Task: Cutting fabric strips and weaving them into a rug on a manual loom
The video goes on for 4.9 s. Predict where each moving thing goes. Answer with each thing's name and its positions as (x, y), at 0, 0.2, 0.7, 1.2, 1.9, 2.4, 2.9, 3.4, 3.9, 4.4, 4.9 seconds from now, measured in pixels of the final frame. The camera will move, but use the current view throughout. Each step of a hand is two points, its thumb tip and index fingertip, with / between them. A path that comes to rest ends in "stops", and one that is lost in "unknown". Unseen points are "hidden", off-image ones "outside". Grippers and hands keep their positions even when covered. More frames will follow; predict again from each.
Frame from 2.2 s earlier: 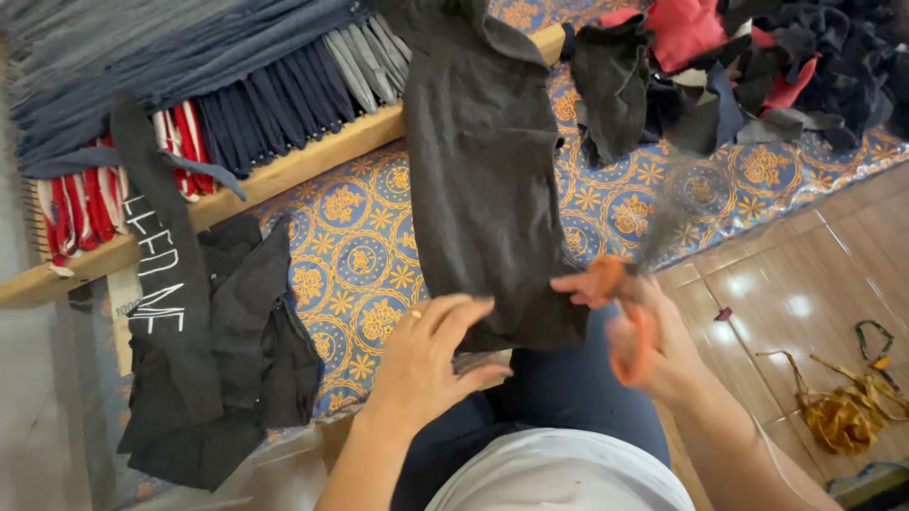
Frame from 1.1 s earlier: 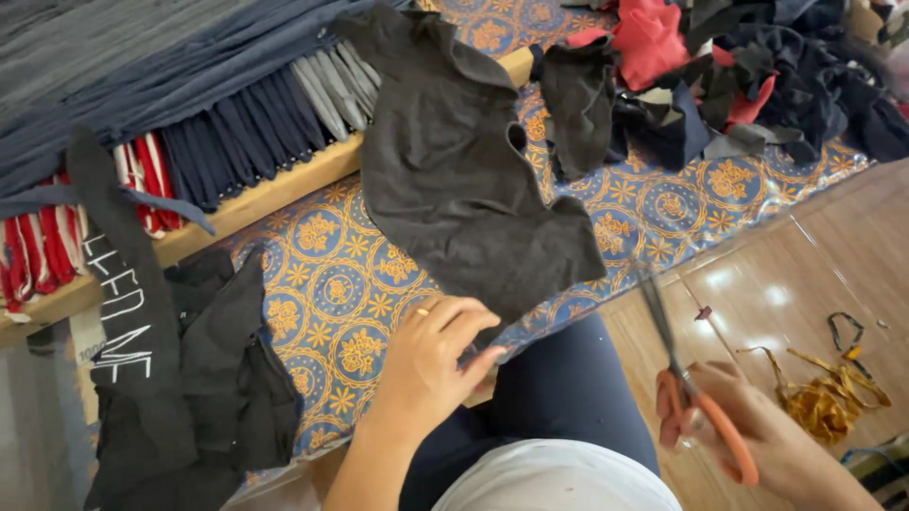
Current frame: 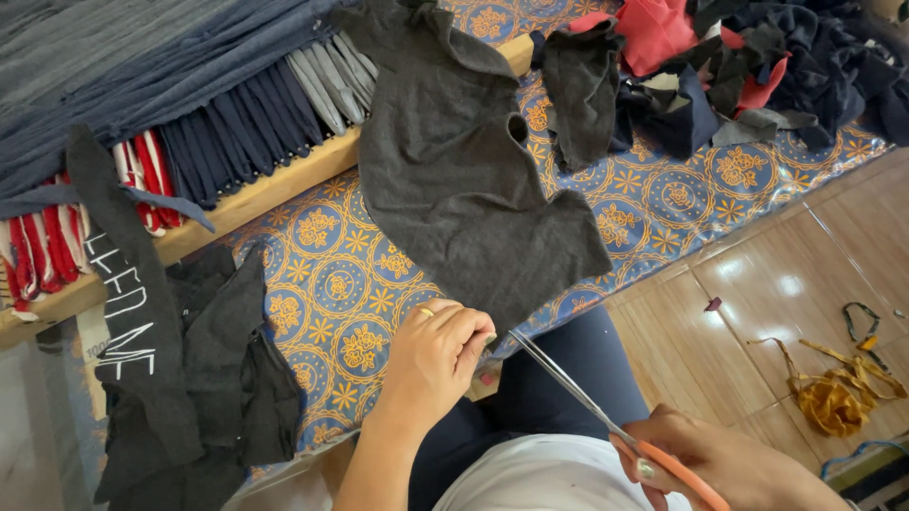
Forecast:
orange-handled scissors: (619, 434) (611, 430) (620, 428) (612, 422) (618, 386) (627, 397) (610, 389) (606, 386) (596, 366) (587, 357) (587, 368)
large dark gray fabric piece: (457, 185) (459, 184) (460, 182) (461, 184) (469, 193) (470, 191) (471, 183) (472, 178) (480, 180) stops
left hand: (484, 333)/(487, 338) (487, 335)/(487, 340) (494, 342)/(494, 342) (496, 342)/(495, 346) (490, 375)/(491, 378) (560, 337)/(552, 319) (549, 335)/(551, 329) (546, 333)/(550, 329) (562, 349)/(568, 346) (565, 359)/(572, 350) (518, 331)/(525, 318)
right hand: (631, 469)/(648, 489) (623, 468)/(634, 479) (631, 461)/(644, 479) (630, 460)/(636, 475) (625, 416)/(628, 437) (639, 431)/(643, 457) (623, 433)/(613, 439) (612, 430)/(621, 437) (602, 396)/(612, 425) (601, 400)/(587, 395) (596, 396)/(588, 416)

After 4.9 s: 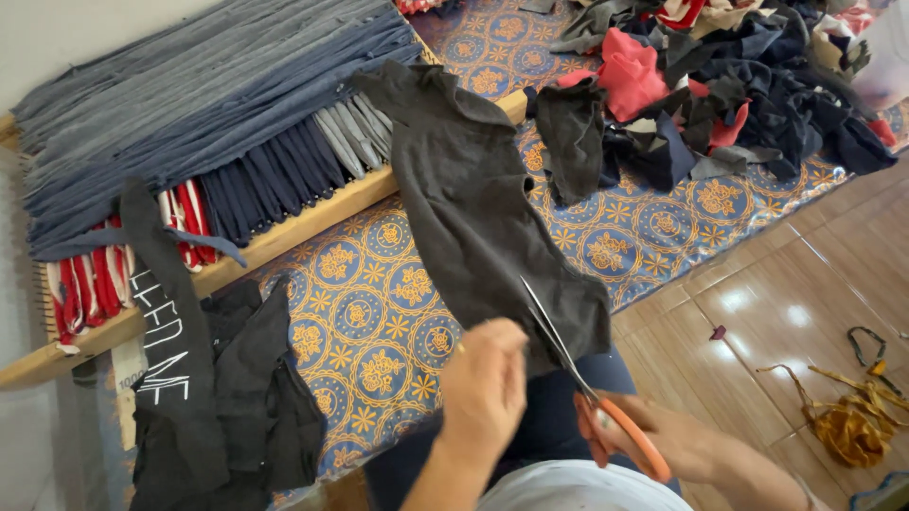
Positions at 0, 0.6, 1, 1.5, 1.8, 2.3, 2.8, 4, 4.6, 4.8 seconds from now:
orange-handled scissors: (585, 390) (634, 290) (583, 286) (598, 425) (570, 387) (564, 388) (558, 371) (564, 359) (576, 357) (575, 351)
large dark gray fabric piece: (476, 220) (480, 215) (467, 230) (478, 230) (485, 236) (475, 238) (485, 244) (494, 232) stops
left hand: (516, 351)/(521, 337) (484, 285)/(489, 278) (386, 251)/(390, 243) (494, 350)/(514, 342) (543, 416)/(556, 399) (537, 409)/(549, 401) (554, 431)/(561, 424) (447, 250)/(422, 223) (445, 220)/(475, 214) (459, 226)/(488, 229)
right hand: (594, 417)/(589, 438) (653, 324)/(547, 332) (579, 333)/(557, 318) (624, 447)/(633, 495) (591, 406)/(591, 448) (566, 418)/(579, 439) (570, 395)/(552, 412) (582, 381)/(576, 421) (608, 367)/(589, 426) (600, 373)/(590, 414)

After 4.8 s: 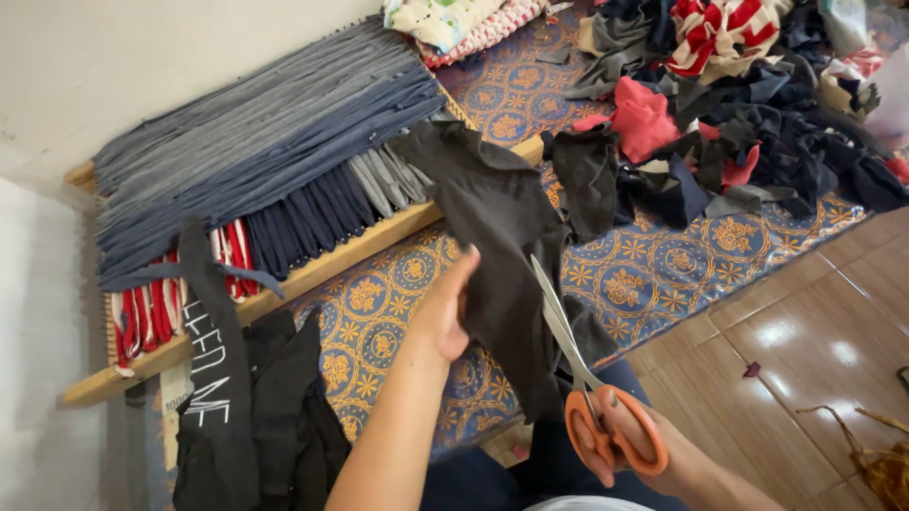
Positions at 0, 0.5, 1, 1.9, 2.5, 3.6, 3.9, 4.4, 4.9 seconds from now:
orange-handled scissors: (582, 375) (549, 362) (549, 374) (544, 362) (545, 341) (555, 324) (560, 315) (565, 324) (603, 368)
large dark gray fabric piece: (508, 258) (501, 255) (499, 252) (505, 253) (504, 256) (510, 258) (511, 264) (511, 270) (498, 274)
left hand: (471, 256)/(499, 259) (491, 326)/(492, 290) (482, 318)/(483, 280) (505, 339)/(512, 317) (508, 353)/(517, 330) (512, 400)/(538, 374) (509, 418)/(537, 389) (507, 431)/(521, 409) (450, 310)/(442, 266)
right hand: (607, 397)/(599, 439) (565, 365)/(541, 430) (550, 390)/(555, 437) (555, 369)/(538, 416) (556, 345)/(535, 395) (572, 322)/(546, 375) (578, 318)/(552, 370) (574, 332)/(563, 376) (622, 423)/(635, 458)

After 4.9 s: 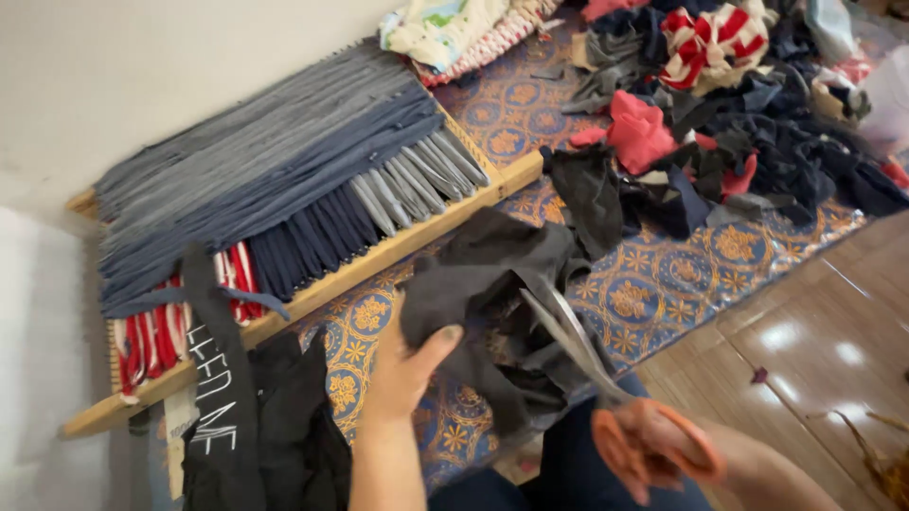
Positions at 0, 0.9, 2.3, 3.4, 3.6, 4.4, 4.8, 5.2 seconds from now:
orange-handled scissors: (608, 390) (640, 358) (507, 471) (478, 472) (469, 476) (426, 484) (414, 479) (430, 458)
large dark gray fabric piece: (497, 298) (457, 352) (441, 386) (428, 426) (418, 438) (391, 463) (389, 460) (378, 457)
short dark gray fabric strip: hidden (373, 438) (329, 499) (281, 509) outside outside outside outside
left hand: (451, 337)/(441, 292) (412, 337)/(407, 324) (442, 458)/(442, 447) (400, 510)/(406, 501) outside outside outside outside
right hand: (631, 448)/(646, 483) (647, 423)/(600, 406) (516, 487)/outside (501, 472)/(546, 509) (486, 496)/(527, 500) (452, 508)/(496, 497) outside/(473, 499) (445, 495)/(466, 486)

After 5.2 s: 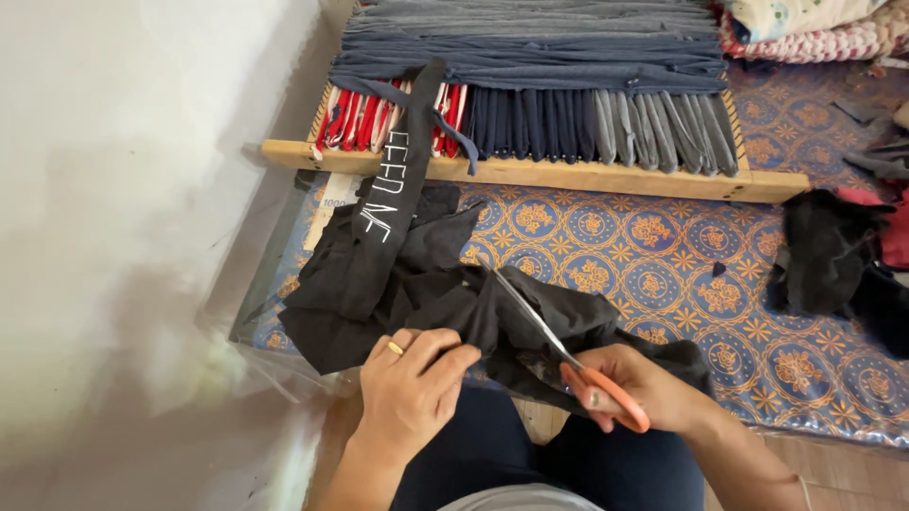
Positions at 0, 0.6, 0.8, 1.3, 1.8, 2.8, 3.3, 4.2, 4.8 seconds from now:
orange-handled scissors: (571, 362) (598, 307) (651, 249) (771, 294) outside outside (874, 440) (853, 397) (822, 456)
large dark gray fabric piece: (561, 326) (556, 317) (582, 303) (604, 295) (633, 314) (647, 321) (740, 302) (681, 287) (670, 282)
short dark gray fabric strip: (433, 312) (427, 299) (399, 279) (425, 237) stops
left hand: (461, 358)/(473, 350) (452, 347)/(468, 338) (341, 211)/(353, 199) (487, 261)/(484, 222) (674, 324)/(676, 315) (699, 313)/(692, 314) (808, 208)/(807, 208) (596, 145)/(583, 118) (695, 308)/(715, 303)
right hand: (574, 398)/(585, 405) (598, 347)/(593, 363) (643, 264)/(621, 308) (745, 324)/(711, 316) (838, 467)/(842, 454) (885, 483)/(832, 471) (822, 484)/(805, 474) (885, 412)/(816, 447) (841, 489)/(793, 481)

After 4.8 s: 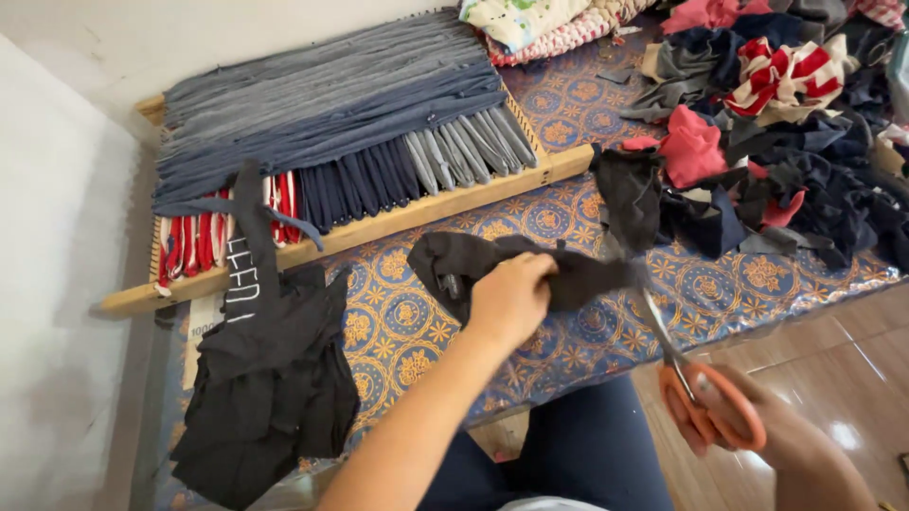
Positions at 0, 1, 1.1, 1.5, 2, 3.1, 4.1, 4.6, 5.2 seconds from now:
orange-handled scissors: (676, 363) (609, 236) (673, 221) (756, 255) (690, 313) (704, 332) (688, 276) (701, 263) (594, 357)
large dark gray fabric piece: (511, 273) (451, 218) (436, 241) (509, 201) (532, 283) (487, 317) (467, 310) (457, 257) (440, 272)
left hand: (537, 286)/(552, 275) outside outside (230, 150)/(245, 125) (461, 284)/(463, 280) (490, 409)/(484, 398) (390, 145)/(393, 148) (454, 83)/(442, 34) (447, 363)/(445, 339)
right hand: (695, 384)/(668, 393) (573, 289)/(565, 255) (627, 259)/(627, 238) (695, 287)/(704, 269) (638, 347)/(644, 344) (649, 350)/(667, 335) (659, 277)/(684, 272) (665, 274)/(684, 263) (608, 413)/(600, 391)

